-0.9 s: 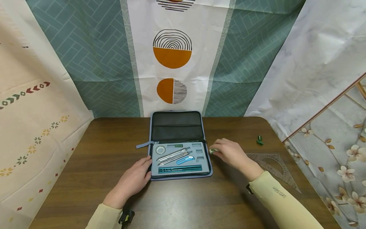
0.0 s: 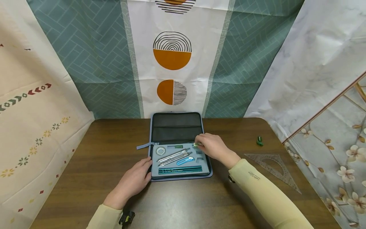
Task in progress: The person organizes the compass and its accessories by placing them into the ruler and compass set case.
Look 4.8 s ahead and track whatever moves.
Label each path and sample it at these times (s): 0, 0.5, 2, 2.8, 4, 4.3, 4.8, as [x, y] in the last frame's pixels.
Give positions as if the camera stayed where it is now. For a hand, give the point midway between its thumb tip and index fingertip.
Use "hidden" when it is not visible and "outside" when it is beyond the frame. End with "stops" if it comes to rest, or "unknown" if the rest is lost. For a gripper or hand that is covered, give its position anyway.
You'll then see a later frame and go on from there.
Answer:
right hand: [196, 146] [195, 147] [195, 149] [219, 142] [253, 134] [253, 135] [255, 140]

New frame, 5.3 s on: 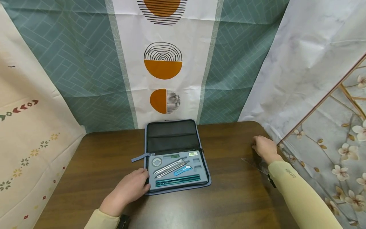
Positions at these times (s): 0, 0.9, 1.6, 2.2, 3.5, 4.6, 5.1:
green angled compass attachment: hidden [247, 143] [231, 141] hidden [205, 158] [195, 167] [195, 168]
right hand: [252, 147] [246, 144] [229, 141] [221, 149] [205, 158] [195, 168] [195, 169]

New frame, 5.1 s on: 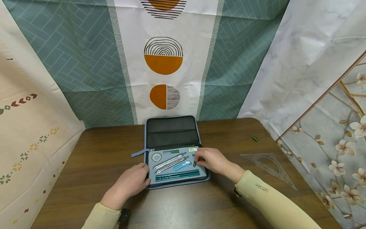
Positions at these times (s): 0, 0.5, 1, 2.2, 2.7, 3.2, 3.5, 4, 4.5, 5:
right hand: [195, 164] [195, 164] [195, 164] [200, 160] [219, 143] [236, 135] [243, 134] [248, 134] [249, 137] [252, 139]

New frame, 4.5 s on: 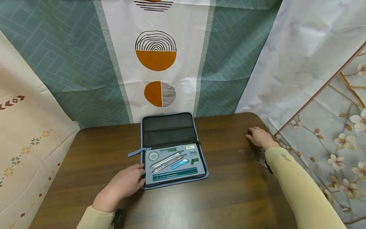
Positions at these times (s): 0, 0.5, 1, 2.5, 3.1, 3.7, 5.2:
small green pencil sharpener: hidden hidden [254, 128] [194, 153] [194, 153] [193, 153] [189, 159]
blue zippered compass set case: [172, 149] [172, 149] [172, 149] [172, 149] [172, 149] [170, 151] [165, 156]
left hand: [143, 178] [144, 178] [145, 176] [144, 177] [143, 177] [141, 178] [133, 183]
right hand: [247, 132] [250, 135] [251, 129] [190, 155] [191, 155] [189, 154] [185, 158]

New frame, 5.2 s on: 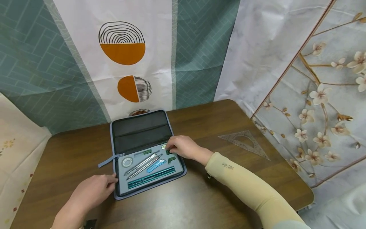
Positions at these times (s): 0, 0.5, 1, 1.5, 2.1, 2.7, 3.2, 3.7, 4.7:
small green pencil sharpener: [168, 152] [168, 152] [168, 153] [173, 155] [179, 158] [183, 158] stops
blue zippered compass set case: [145, 152] [145, 152] [145, 152] [145, 152] [156, 157] stops
left hand: [114, 182] [113, 182] [113, 182] [113, 182] [125, 188] [129, 187] [129, 187] [130, 185] [131, 183]
right hand: [166, 151] [164, 153] [165, 154] [165, 154] [179, 162] [169, 141] [169, 141] [172, 137] [210, 131]

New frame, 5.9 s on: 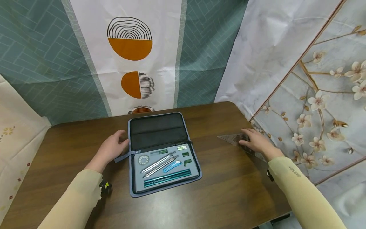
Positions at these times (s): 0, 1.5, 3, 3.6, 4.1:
clear plastic set square: [240, 141] [244, 142] [242, 144] [225, 140] [207, 127]
left hand: [124, 136] [127, 141] [127, 148] [126, 141] [125, 142]
right hand: [240, 136] [249, 142] [247, 140] [232, 134] [217, 125]

